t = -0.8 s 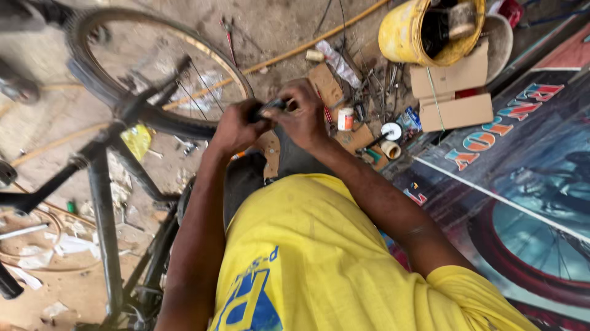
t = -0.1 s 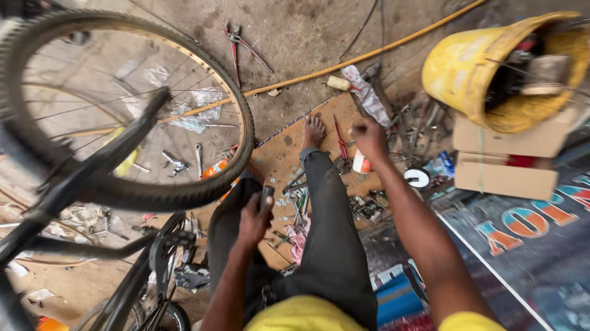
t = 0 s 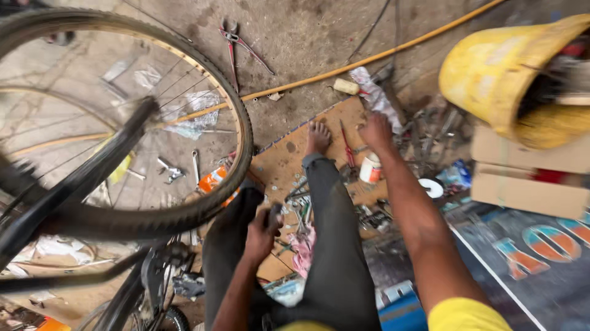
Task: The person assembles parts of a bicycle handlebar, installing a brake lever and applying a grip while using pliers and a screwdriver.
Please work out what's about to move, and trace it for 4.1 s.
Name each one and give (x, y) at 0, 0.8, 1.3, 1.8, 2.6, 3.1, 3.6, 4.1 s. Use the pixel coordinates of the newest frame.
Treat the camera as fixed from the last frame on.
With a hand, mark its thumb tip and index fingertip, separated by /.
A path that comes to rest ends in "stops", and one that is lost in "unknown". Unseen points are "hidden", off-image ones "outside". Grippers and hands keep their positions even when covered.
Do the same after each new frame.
black rubber handlebar grip: (273, 216) (269, 197) (261, 287) outside outside outside (238, 228) (201, 328)
cream squeeze bottle with red nozzle: (346, 86) (361, 141) outside outside outside outside (344, 200) hidden
left hand: (281, 219)/(276, 217) (288, 205)/(273, 193) (279, 315)/(259, 293) outside outside outside (259, 244)/(248, 238) outside/(174, 313)
right hand: (356, 124)/(366, 115) (357, 162)/(382, 115) outside outside outside outside (352, 183)/(343, 185) outside/(206, 300)

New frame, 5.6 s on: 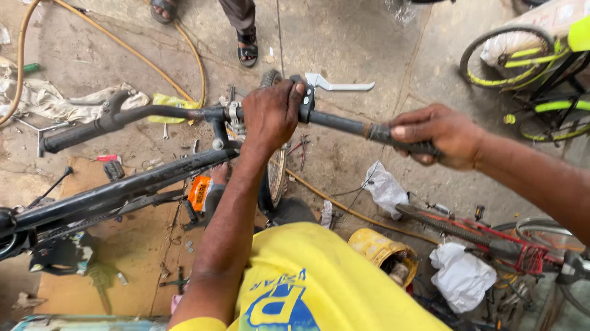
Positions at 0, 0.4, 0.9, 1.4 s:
black rubber handlebar grip: (406, 140) (404, 167) (404, 167) (404, 161)
left hand: (301, 79)/(290, 95) (305, 90)/(294, 100) (306, 86)/(302, 92) (311, 89)/(303, 99)
right hand: (395, 134)/(383, 132) outside/(550, 150) (466, 138)/(425, 133) (460, 123)/(422, 124)

